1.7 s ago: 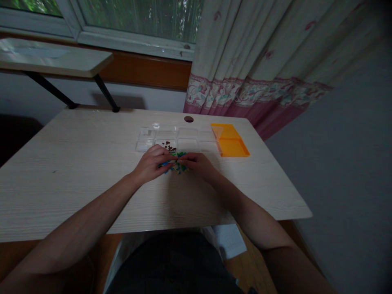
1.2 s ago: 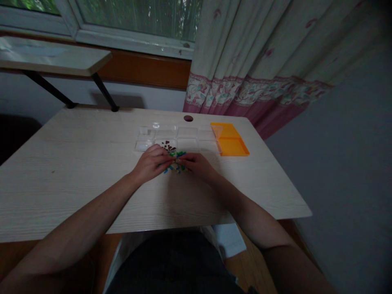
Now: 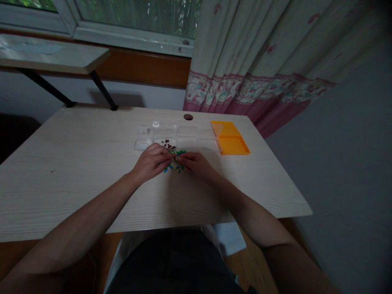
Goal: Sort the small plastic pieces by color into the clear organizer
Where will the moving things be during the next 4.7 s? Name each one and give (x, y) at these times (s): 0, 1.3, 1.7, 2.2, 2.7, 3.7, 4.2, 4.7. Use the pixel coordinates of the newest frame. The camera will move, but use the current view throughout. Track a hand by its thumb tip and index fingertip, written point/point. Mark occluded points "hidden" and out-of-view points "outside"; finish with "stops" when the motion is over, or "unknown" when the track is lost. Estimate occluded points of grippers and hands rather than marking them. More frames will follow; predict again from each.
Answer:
small gray plastic brick piece: (175, 158) (166, 150) (156, 146) (156, 145) (157, 145) (160, 144) (175, 156) (174, 157)
left hand: (172, 161)/(178, 156) (165, 151)/(166, 149) (158, 144)/(158, 145) (157, 144)/(157, 143) (156, 144)/(158, 142) (160, 146)/(163, 142) (174, 161)/(178, 154) (174, 161)/(177, 156)
right hand: (177, 159)/(175, 163) (181, 157)/(176, 152) (191, 150)/(188, 148) (195, 158)/(192, 159) (194, 159)/(192, 160) (189, 150)/(190, 151) (179, 158)/(180, 160) (178, 157)/(176, 160)

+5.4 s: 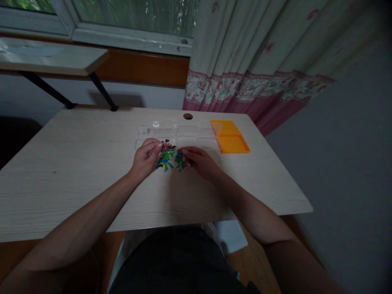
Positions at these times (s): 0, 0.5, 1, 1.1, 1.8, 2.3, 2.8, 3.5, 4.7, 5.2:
small gray plastic brick piece: (160, 146) (159, 145) (158, 144) (155, 143) (155, 142) (155, 142) (154, 142) (158, 143) (164, 148) (174, 156)
left hand: (163, 146)/(168, 146) (160, 144)/(165, 148) (159, 143)/(161, 142) (157, 142)/(158, 142) (156, 141)/(156, 142) (156, 141)/(156, 141) (155, 141)/(156, 140) (158, 143)/(160, 141) (164, 148)/(166, 148) (173, 160)/(177, 158)
right hand: (184, 152)/(179, 151) (186, 150)/(182, 149) (194, 145)/(192, 146) (191, 152)/(190, 152) (189, 155)/(188, 155) (189, 154)/(189, 155) (190, 154)/(189, 155) (194, 152)/(191, 152) (188, 153)/(186, 152) (180, 159)/(176, 157)

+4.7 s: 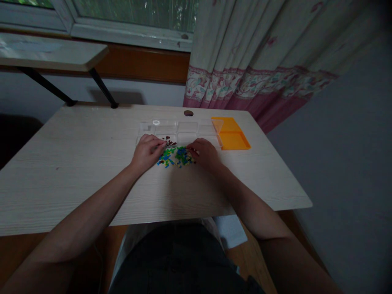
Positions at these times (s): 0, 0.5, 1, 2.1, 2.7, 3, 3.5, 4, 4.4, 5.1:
small gray plastic brick piece: (165, 145) (175, 153) (175, 152) (162, 142) (158, 140) (158, 140) (158, 140) (168, 145) (176, 152) (177, 153)
left hand: (165, 145)/(167, 145) (174, 156)/(178, 155) (173, 155)/(175, 153) (163, 142)/(163, 143) (158, 139)/(158, 139) (158, 140)/(159, 140) (157, 139)/(159, 138) (167, 148)/(171, 143) (175, 158)/(180, 150) (174, 157)/(179, 152)
right hand: (188, 150)/(186, 149) (181, 156)/(177, 153) (181, 157)/(176, 153) (189, 154)/(187, 153) (188, 152)/(188, 152) (189, 150)/(188, 150) (189, 149)/(187, 150) (186, 150)/(186, 150) (181, 154)/(181, 157) (180, 154)/(179, 157)

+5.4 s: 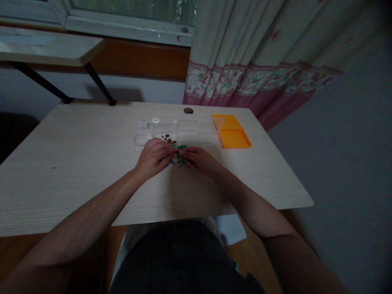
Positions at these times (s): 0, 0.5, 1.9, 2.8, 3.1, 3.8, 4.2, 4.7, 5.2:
small gray plastic brick piece: (178, 152) (177, 152) (159, 140) stops
left hand: (174, 156)/(178, 151) (174, 155)/(177, 150) (160, 141)/(162, 139) stops
right hand: (180, 153)/(179, 156) (179, 152)/(179, 155) (192, 153)/(190, 152) (192, 158)/(189, 158) (192, 158)/(190, 158) (192, 157)/(190, 158) (192, 157)/(189, 158) (192, 156)/(190, 158) (190, 154)/(188, 155)

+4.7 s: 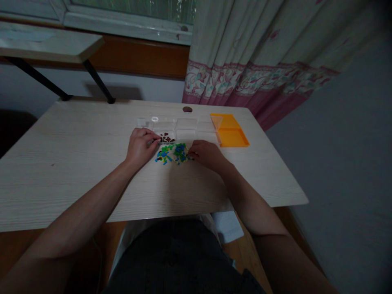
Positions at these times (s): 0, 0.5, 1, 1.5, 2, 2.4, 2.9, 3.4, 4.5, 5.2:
small gray plastic brick piece: (158, 140) (157, 140) (160, 140) (173, 149) (175, 151) (174, 151) (173, 151) (158, 140) (156, 139) (155, 138)
left hand: (159, 140)/(160, 139) (158, 140)/(159, 137) (160, 141)/(163, 138) (172, 155)/(175, 149) (174, 156)/(176, 152) (173, 155)/(175, 153) (172, 154)/(174, 152) (161, 139)/(160, 140) (158, 137)/(158, 137) (156, 137)/(157, 138)
right hand: (190, 154)/(189, 156) (188, 152)/(186, 153) (187, 151)/(184, 151) (182, 152)/(178, 153) (181, 154)/(176, 152) (180, 154)/(176, 153) (180, 153)/(176, 152) (192, 151)/(190, 152) (195, 157)/(194, 158) (184, 147)/(184, 148)

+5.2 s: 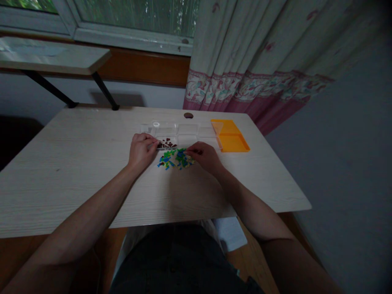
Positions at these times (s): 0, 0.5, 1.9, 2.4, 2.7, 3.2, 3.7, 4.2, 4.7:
small gray plastic brick piece: (157, 143) (165, 145) (176, 153) stops
left hand: (158, 142)/(159, 143) (165, 147)/(168, 146) (174, 157)/(178, 152) stops
right hand: (186, 152)/(186, 153) (184, 152)/(184, 152) (179, 155)/(179, 156) stops

